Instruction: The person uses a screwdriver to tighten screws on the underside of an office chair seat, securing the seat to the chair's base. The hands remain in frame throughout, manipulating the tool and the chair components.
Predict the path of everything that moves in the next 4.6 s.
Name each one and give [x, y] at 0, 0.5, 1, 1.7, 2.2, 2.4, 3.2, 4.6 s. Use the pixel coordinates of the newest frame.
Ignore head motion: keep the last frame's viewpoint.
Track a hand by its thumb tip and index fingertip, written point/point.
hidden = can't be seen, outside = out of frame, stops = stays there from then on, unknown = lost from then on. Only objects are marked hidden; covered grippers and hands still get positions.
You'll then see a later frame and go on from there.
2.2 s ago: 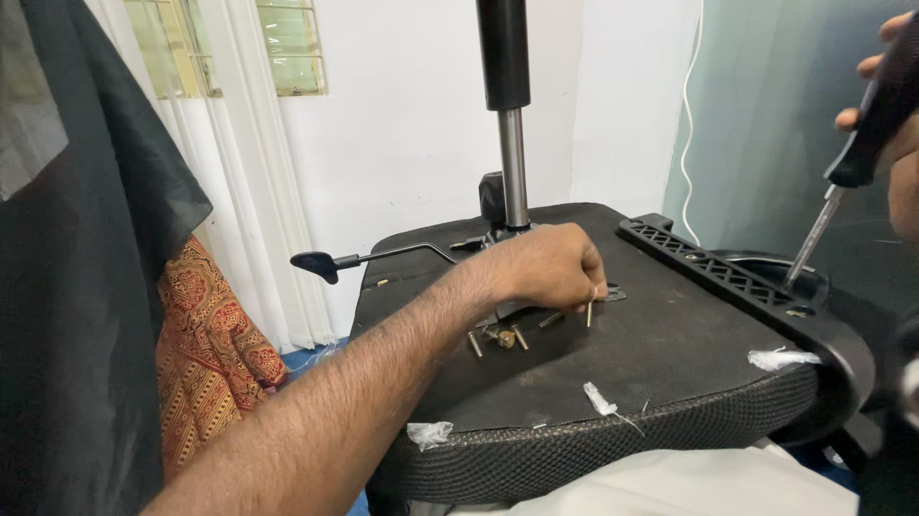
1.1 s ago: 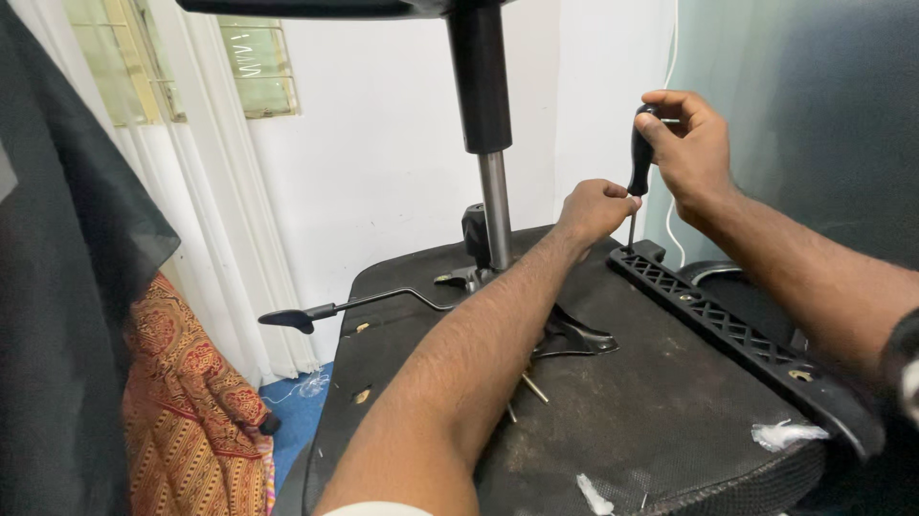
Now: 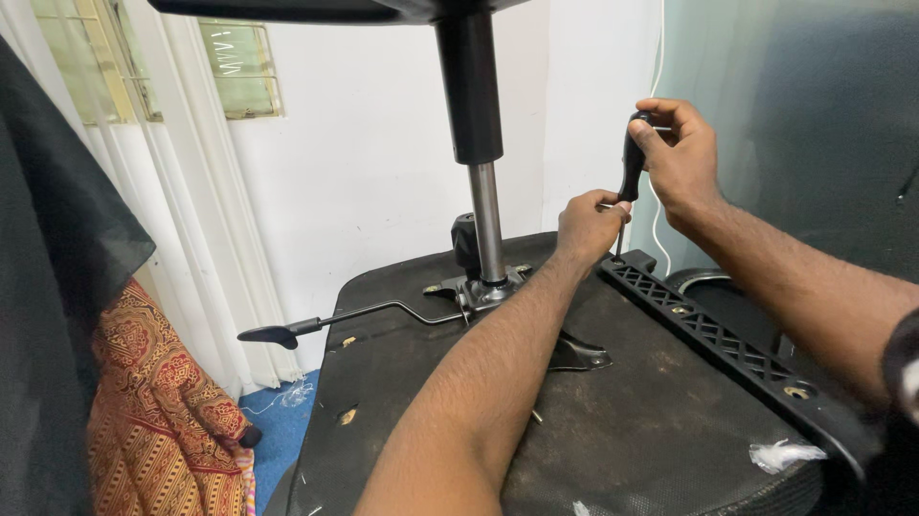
left hand: [627, 207]/[624, 206] [627, 212]/[620, 212] [634, 178]/[627, 178] [643, 155]/[628, 155] [656, 159]/[632, 169] [646, 160]/[622, 161] [635, 168]/[621, 171] [640, 170]/[622, 177]
right hand: [637, 127]/[639, 110] [642, 128]/[632, 112] [630, 128]/[626, 117] [645, 126]/[634, 116] [636, 134]/[636, 120] [645, 135]/[634, 123] [626, 134]/[631, 119] [627, 131]/[617, 122]

